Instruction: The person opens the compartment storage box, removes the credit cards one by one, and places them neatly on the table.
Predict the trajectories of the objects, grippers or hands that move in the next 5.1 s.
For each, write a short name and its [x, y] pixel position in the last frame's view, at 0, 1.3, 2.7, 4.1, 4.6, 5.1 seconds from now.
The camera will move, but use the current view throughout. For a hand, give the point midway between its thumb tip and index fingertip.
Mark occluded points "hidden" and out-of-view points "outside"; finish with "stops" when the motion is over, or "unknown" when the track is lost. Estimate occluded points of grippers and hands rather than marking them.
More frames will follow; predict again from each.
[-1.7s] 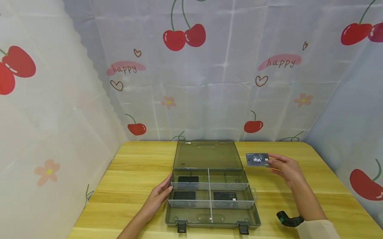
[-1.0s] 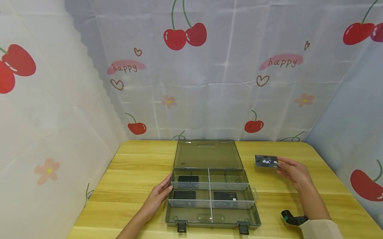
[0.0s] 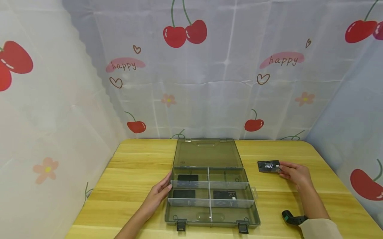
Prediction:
right hand: [279, 164] [284, 164] [269, 152] [248, 159] [251, 167] [246, 184]

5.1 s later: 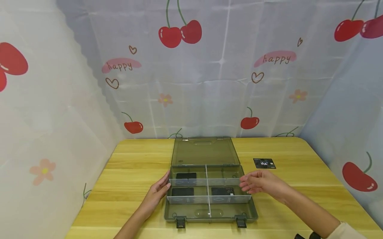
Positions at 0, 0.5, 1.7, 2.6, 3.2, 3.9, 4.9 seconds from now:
right hand: [243, 180] [241, 182] [237, 180] [235, 180] [234, 180] [232, 181] [230, 182]

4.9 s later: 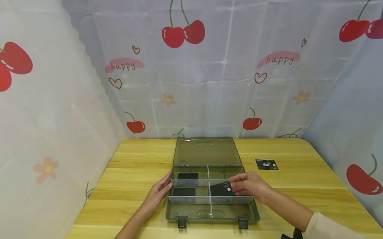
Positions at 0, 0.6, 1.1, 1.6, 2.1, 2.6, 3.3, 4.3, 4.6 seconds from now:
black card with chip: [222, 191] [222, 190] [222, 187] [225, 183] [233, 172] [240, 161] [255, 150] [270, 149] [273, 149]
right hand: [232, 183] [229, 185] [231, 181] [235, 175] [243, 163] [251, 154] [266, 145] [281, 145] [284, 145]

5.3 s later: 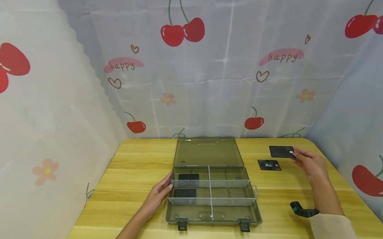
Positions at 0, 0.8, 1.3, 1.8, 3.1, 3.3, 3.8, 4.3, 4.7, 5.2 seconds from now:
black card with chip: [282, 152] [292, 158] [293, 163] [293, 164] [290, 164] stops
right hand: [293, 150] [303, 158] [305, 162] [306, 164] [304, 164] [304, 165] [302, 164] [302, 164] [302, 163] [302, 154]

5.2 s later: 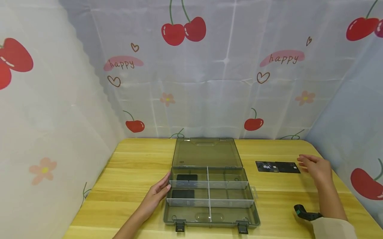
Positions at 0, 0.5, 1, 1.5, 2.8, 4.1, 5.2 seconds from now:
right hand: [301, 156] [293, 147] [279, 145] [261, 149] [220, 170] [198, 178] [197, 179]

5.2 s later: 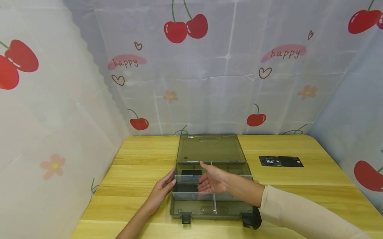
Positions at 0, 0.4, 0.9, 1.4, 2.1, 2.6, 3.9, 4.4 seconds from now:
plain black card: [186, 191] [186, 189] [186, 188] [185, 187] [186, 185] [185, 185] [204, 176] [217, 172]
right hand: [201, 174] [200, 175] [199, 177] [194, 179] [188, 180] [191, 178] [217, 172] [231, 169]

